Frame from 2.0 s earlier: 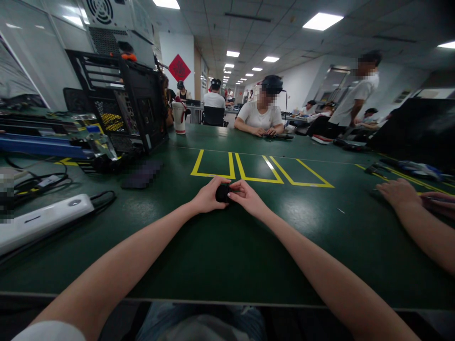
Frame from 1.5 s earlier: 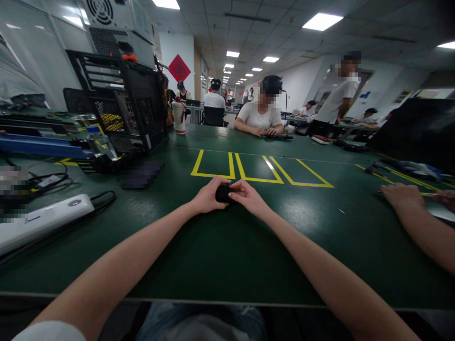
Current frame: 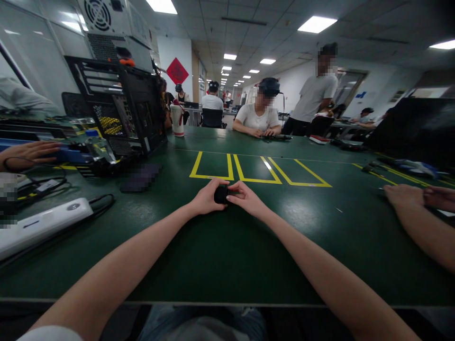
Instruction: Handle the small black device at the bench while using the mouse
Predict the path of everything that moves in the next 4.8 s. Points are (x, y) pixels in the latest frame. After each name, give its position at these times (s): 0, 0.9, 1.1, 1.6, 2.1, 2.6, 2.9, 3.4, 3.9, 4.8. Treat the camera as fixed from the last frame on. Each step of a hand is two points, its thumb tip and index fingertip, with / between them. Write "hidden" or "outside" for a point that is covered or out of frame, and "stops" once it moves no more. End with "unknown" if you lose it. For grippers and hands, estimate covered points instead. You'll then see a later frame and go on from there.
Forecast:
black computer mouse: (221, 195) (221, 195) (221, 195) (221, 194) (222, 194) (221, 194) (221, 192) (222, 192) (219, 252) (210, 278)
left hand: (225, 206)/(229, 185) (225, 206)/(230, 185) (225, 206)/(229, 185) (225, 206)/(229, 185) (225, 206)/(228, 185) (225, 206)/(229, 185) (226, 204)/(226, 184) (227, 201)/(227, 185) (217, 267)/(231, 233) (219, 289)/(225, 246)
right hand: (229, 200)/(230, 191) (229, 198)/(229, 190) (229, 201)/(230, 191) (228, 201)/(229, 191) (228, 201)/(229, 191) (229, 203)/(228, 190) (232, 204)/(231, 192) (231, 203)/(231, 192) (225, 263)/(223, 237) (198, 328)/(203, 247)

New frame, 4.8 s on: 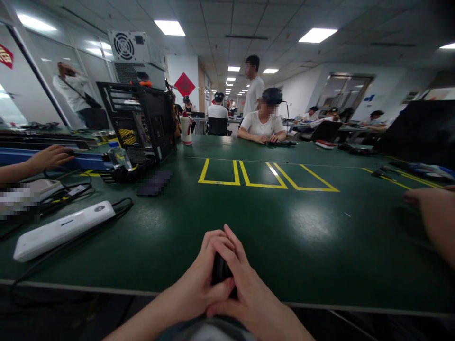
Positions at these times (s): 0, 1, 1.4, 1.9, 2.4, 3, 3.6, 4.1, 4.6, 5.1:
black computer mouse: (220, 269) (232, 262) (233, 255) (227, 250) (206, 258) (140, 228) (227, 193) (230, 193) stops
left hand: (229, 279)/(234, 242) (182, 184)/(174, 178) (191, 180)/(186, 174) (235, 271)/(230, 221) (207, 273)/(214, 237) (149, 236)/(153, 212) (229, 204)/(232, 185) (233, 203)/(236, 184) stops
right hand: (211, 312)/(214, 242) (232, 273)/(226, 244) (234, 262)/(228, 237) (229, 271)/(230, 223) (216, 269)/(211, 230) (149, 231)/(147, 227) (230, 198)/(229, 190) (236, 192)/(234, 187) (235, 193)/(235, 189) (234, 196)/(235, 189)

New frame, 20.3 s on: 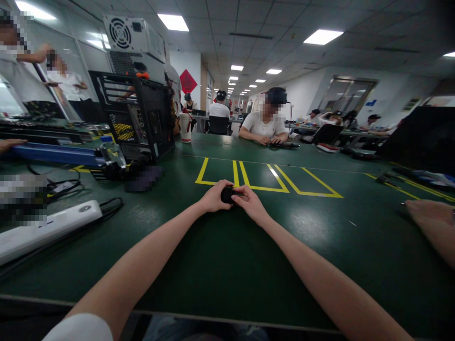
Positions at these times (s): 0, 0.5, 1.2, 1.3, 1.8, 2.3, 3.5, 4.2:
black computer mouse: (227, 194) (227, 194) (227, 194) (227, 194) (227, 194) (227, 194) (221, 191) (225, 203)
small black device: hidden hidden hidden hidden hidden hidden (237, 200) (249, 208)
right hand: (234, 197)/(234, 192) (234, 199)/(235, 192) (234, 198)/(235, 192) (234, 197)/(234, 190) (235, 197)/(235, 192) (234, 199)/(234, 192) (235, 203)/(237, 194) (246, 213)/(246, 198)

